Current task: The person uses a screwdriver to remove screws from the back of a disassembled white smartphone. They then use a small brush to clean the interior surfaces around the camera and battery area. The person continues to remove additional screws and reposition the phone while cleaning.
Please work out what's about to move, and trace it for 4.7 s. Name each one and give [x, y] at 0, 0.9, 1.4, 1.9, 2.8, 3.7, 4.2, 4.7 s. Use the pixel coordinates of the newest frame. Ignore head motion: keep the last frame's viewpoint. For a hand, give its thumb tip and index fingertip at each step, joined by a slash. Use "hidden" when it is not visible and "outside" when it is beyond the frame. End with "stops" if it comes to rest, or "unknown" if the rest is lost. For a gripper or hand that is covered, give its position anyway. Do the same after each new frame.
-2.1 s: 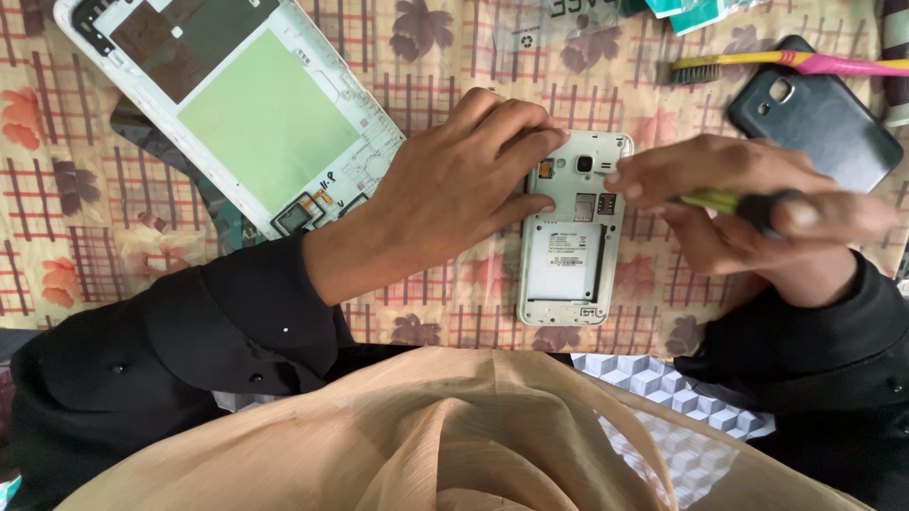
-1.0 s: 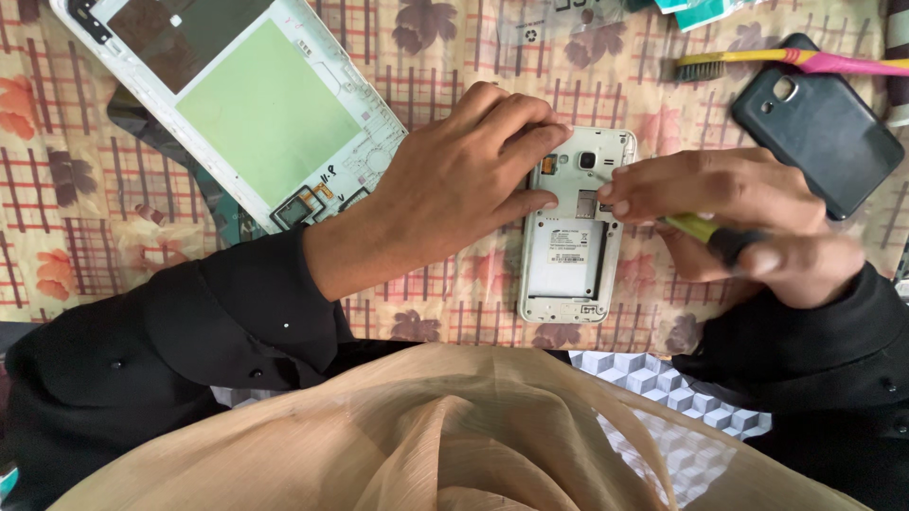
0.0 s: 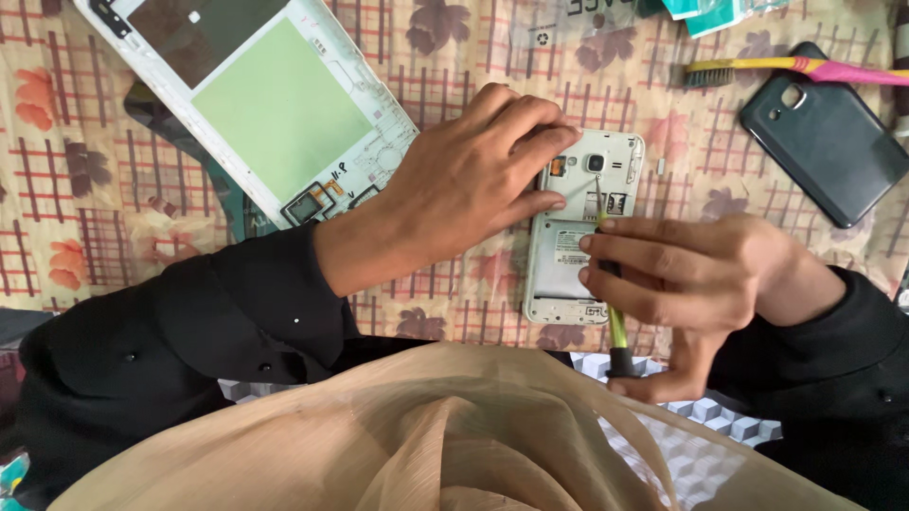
green and black screwdriver: [611, 281] [730, 195] [635, 288] [689, 237] [751, 167] [757, 142] [748, 156] [730, 150]
left hand: [555, 204]/[566, 134] [557, 207]/[566, 130] [552, 206]/[568, 132] [548, 210]/[563, 136] [567, 233]/[580, 134] [571, 236]/[587, 142] stops
right hand: [603, 312]/[614, 372] [691, 211]/[865, 174] [635, 314]/[684, 350] [663, 257]/[774, 298] [684, 156]/[887, 185] [719, 138]/[846, 102] [710, 144]/[811, 134] [691, 155]/[809, 114]

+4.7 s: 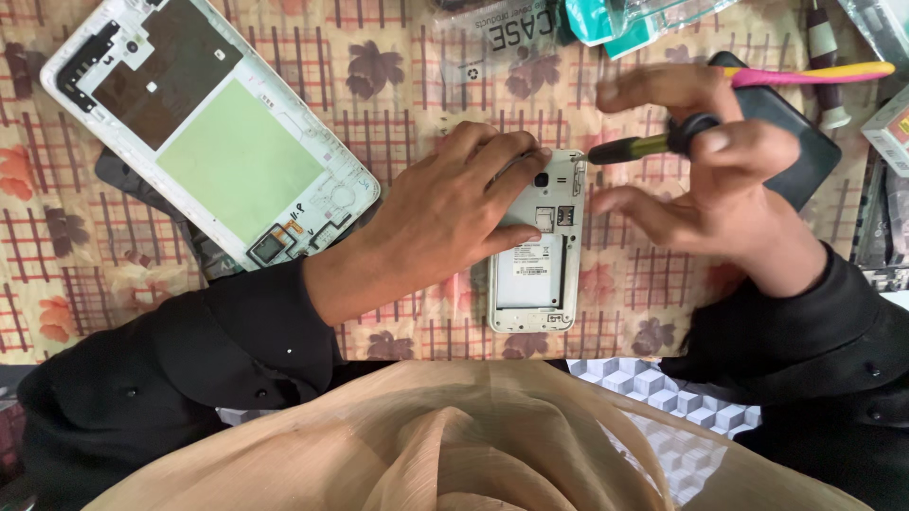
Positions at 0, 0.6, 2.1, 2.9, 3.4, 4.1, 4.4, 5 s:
white smartphone body: [535, 240] [538, 242] [537, 244] [537, 242] [543, 176] [547, 202] [541, 222] [533, 236]
green and black screwdriver: [646, 146] [674, 156] [664, 168] [722, 161] [638, 187] [642, 190] [632, 200] [692, 131]
left hand: [534, 241]/[536, 155] [534, 251]/[536, 157] [534, 256]/[536, 145] [534, 252]/[538, 147] [533, 199]/[497, 91] [515, 166]/[507, 82] [525, 224]/[528, 112] [522, 240]/[537, 130]
right hand: [621, 155]/[692, 109] [613, 158]/[747, 144] [638, 156]/[728, 127] [679, 162]/[816, 169] [584, 221]/[608, 99] [588, 215]/[590, 115] [580, 221]/[591, 125] [662, 130]/[778, 74]

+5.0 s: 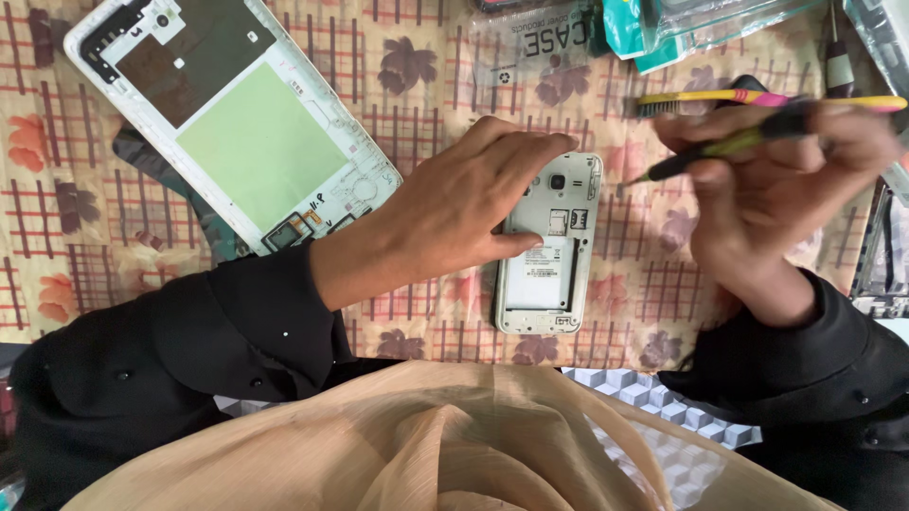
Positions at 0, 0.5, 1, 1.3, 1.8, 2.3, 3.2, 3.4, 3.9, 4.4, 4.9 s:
green and black screwdriver: [717, 149] [726, 163] [721, 157] [714, 191] [661, 204] [655, 199] [636, 191] [628, 179] [631, 183] [636, 192] [645, 198]
left hand: [536, 246]/[561, 139] [539, 248]/[552, 163] stops
right hand: [685, 147]/[808, 99] [657, 170]/[793, 128] [652, 176]/[801, 143] [645, 196]/[807, 192] [739, 211]/[630, 212] [686, 220]/[633, 200] [592, 207]/[690, 163] [601, 190]/[676, 156] [602, 194]/[687, 167] [608, 202]/[692, 172] [608, 194]/[700, 170]

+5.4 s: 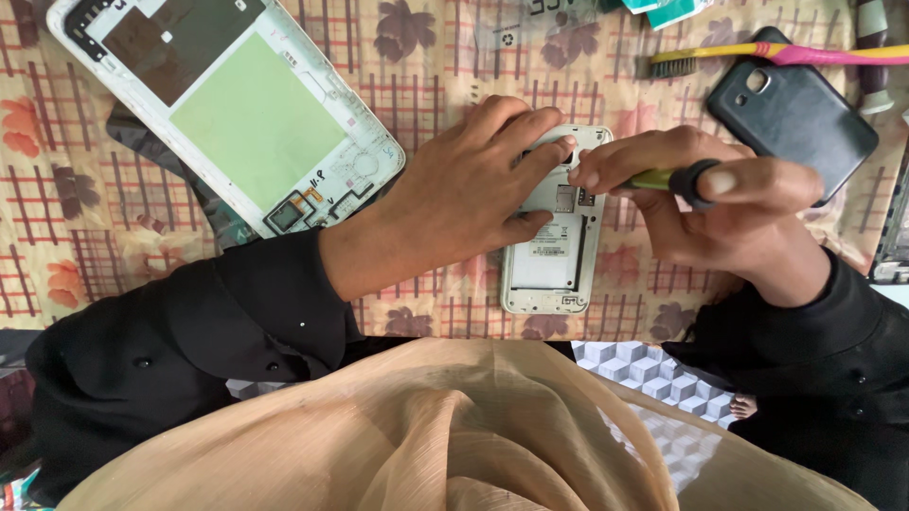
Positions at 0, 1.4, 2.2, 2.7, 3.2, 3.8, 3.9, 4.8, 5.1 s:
green and black screwdriver: [642, 179] [650, 184] [642, 157] [647, 173] [683, 157] [651, 166] [647, 166] [632, 181] [631, 179]
right hand: [647, 186]/[696, 175] [603, 189]/[697, 170] [593, 179]/[694, 136] [610, 177]/[707, 166] [625, 168]/[673, 128] [610, 175]/[713, 143] [607, 171]/[707, 146] [602, 183]/[679, 163] [594, 186]/[671, 163]

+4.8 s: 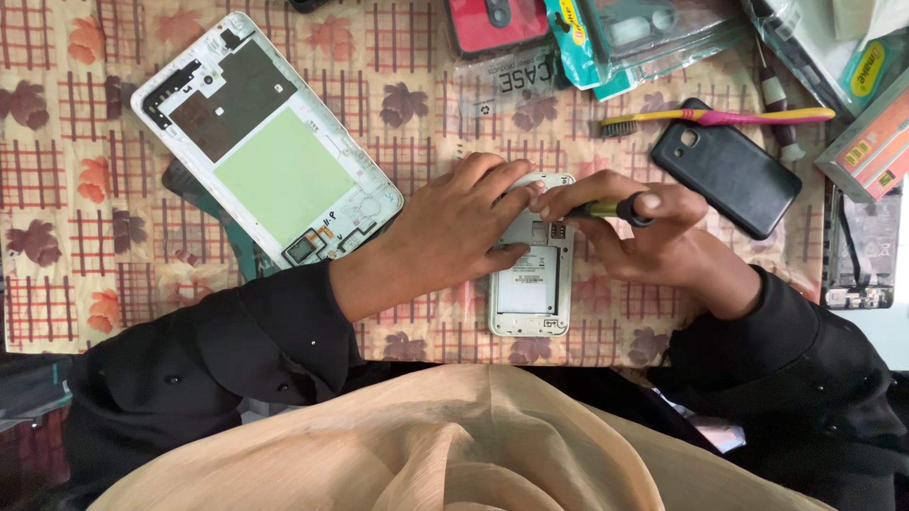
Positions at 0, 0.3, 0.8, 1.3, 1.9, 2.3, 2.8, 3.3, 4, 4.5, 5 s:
white smartphone body: [531, 255] [532, 254] [532, 252] [532, 251] [529, 234] [529, 233] [530, 232] [527, 232] [526, 222] stops
green and black screwdriver: [592, 209] [589, 206] [595, 187] [604, 195] [569, 297] [571, 308] [559, 324] [560, 329] [560, 312] [559, 310] [551, 323]
left hand: [520, 257]/[529, 186] [521, 255]/[528, 189] [520, 252]/[525, 186] [521, 255]/[528, 187] [518, 235]/[520, 166] [517, 235]/[519, 163] [517, 234]/[520, 164] [517, 232]/[518, 165] [502, 304]/[526, 294] [507, 308]/[513, 301] [512, 300]/[502, 293]
right hand: [571, 212]/[623, 191] [563, 215]/[611, 190] [558, 215]/[619, 169] [566, 205]/[640, 179] [548, 323]/[568, 280] [566, 329]/[552, 313] [566, 336]/[558, 331] [571, 369]/[582, 346] [567, 341]/[579, 323] [582, 321]/[575, 310] [548, 346]/[563, 337]

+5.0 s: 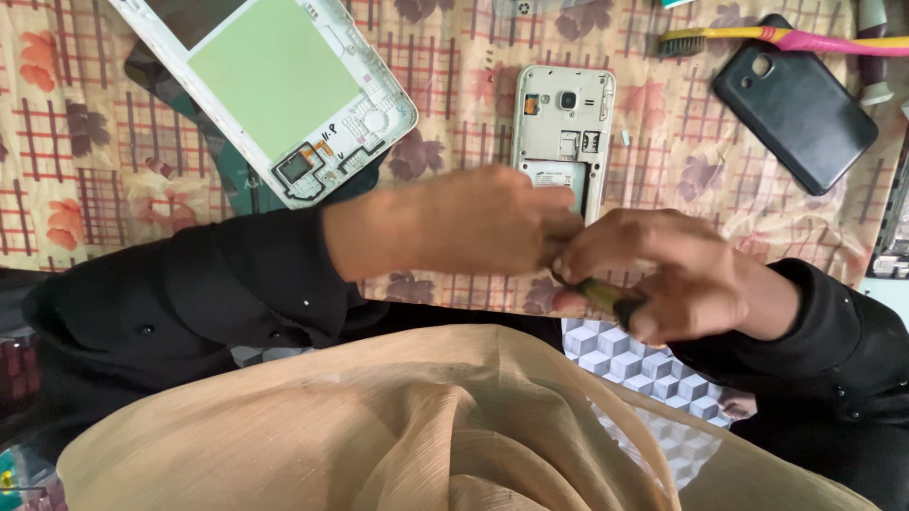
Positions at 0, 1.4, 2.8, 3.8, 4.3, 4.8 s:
green and black screwdriver: [594, 291] [626, 25] [573, 44] stops
purple and white screwdriver: [872, 28] [872, 28] [642, 245] [628, 265] [607, 268] [609, 268]
left hand: [536, 255]/[527, 246] [522, 82]/[499, 72] [550, 195]/[579, 143] stops
right hand: [587, 317]/[616, 314] [840, 98]/[877, 76] [686, 268]/[687, 241] [656, 317]/[663, 279] [594, 307]/[639, 291] [572, 288]/[614, 272]

